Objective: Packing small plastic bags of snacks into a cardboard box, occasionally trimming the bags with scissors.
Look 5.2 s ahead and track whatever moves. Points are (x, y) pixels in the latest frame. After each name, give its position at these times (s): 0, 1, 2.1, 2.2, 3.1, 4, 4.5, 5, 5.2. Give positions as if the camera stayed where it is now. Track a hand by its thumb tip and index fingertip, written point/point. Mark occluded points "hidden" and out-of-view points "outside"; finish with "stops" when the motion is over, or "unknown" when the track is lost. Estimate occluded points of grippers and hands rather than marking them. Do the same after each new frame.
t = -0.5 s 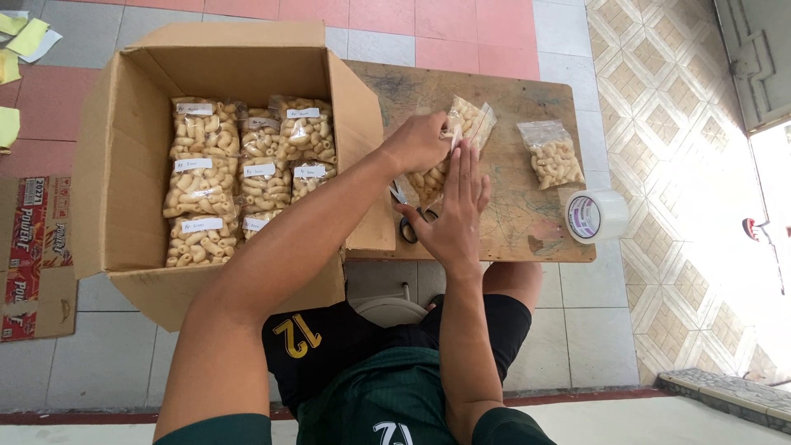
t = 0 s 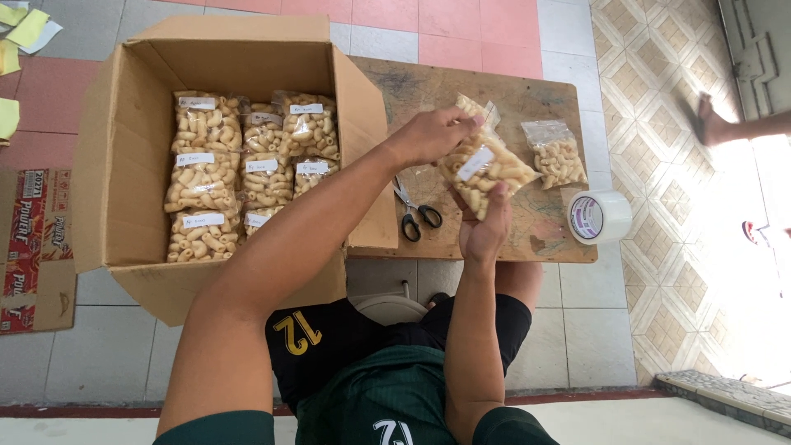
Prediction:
labeled clear bag of snacks: (487, 171) (480, 173) (335, 57) (277, 65) (238, 136) (251, 139) (248, 138) (247, 137) (256, 131)
left hand: (479, 128)/(471, 133) (466, 183)/(492, 138) (304, 15)/(291, 34) (251, 27)/outside (209, 129)/(211, 104) (234, 163)/(229, 98) (233, 168)/(224, 96) (242, 164)/(224, 96) (231, 136)/(220, 84)
right hand: (509, 188)/(489, 166) (469, 188)/(503, 162) (334, 124)/(375, 33) (287, 115)/(311, 5) (247, 151)/(222, 104) (269, 164)/(240, 106) (260, 154)/(233, 100) (227, 121)/(217, 80) (207, 35)/(212, 22)

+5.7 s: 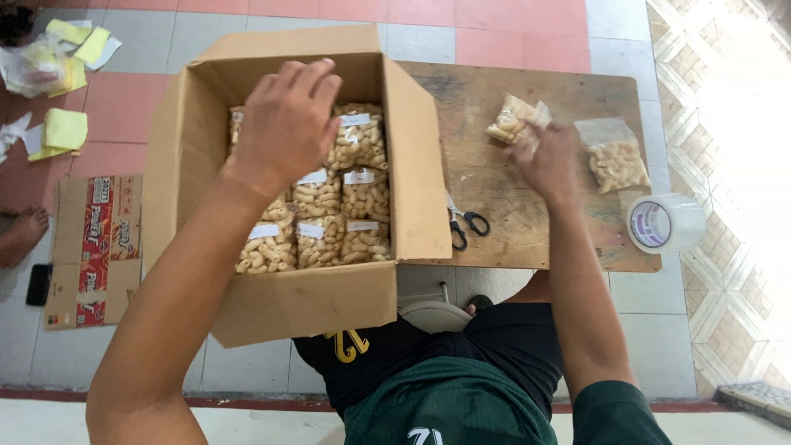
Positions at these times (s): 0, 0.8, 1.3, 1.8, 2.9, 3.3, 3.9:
labeled clear bag of snacks: (518, 124) (528, 157) (512, 175) (495, 204) (513, 193) (511, 192) (517, 186)
left hand: (340, 117)/(337, 77) (521, 203)/(518, 139) (499, 175)/(503, 167) (510, 179)/(499, 184) (508, 173)/(503, 187) (513, 172)/(510, 165) (508, 164)/(502, 164)
right hand: (515, 139)/(527, 119) (602, 199)/(549, 156) (541, 199)/(570, 167) (518, 199)/(539, 187) (511, 204)/(532, 202) (519, 205)/(539, 205) (523, 203)/(551, 199)

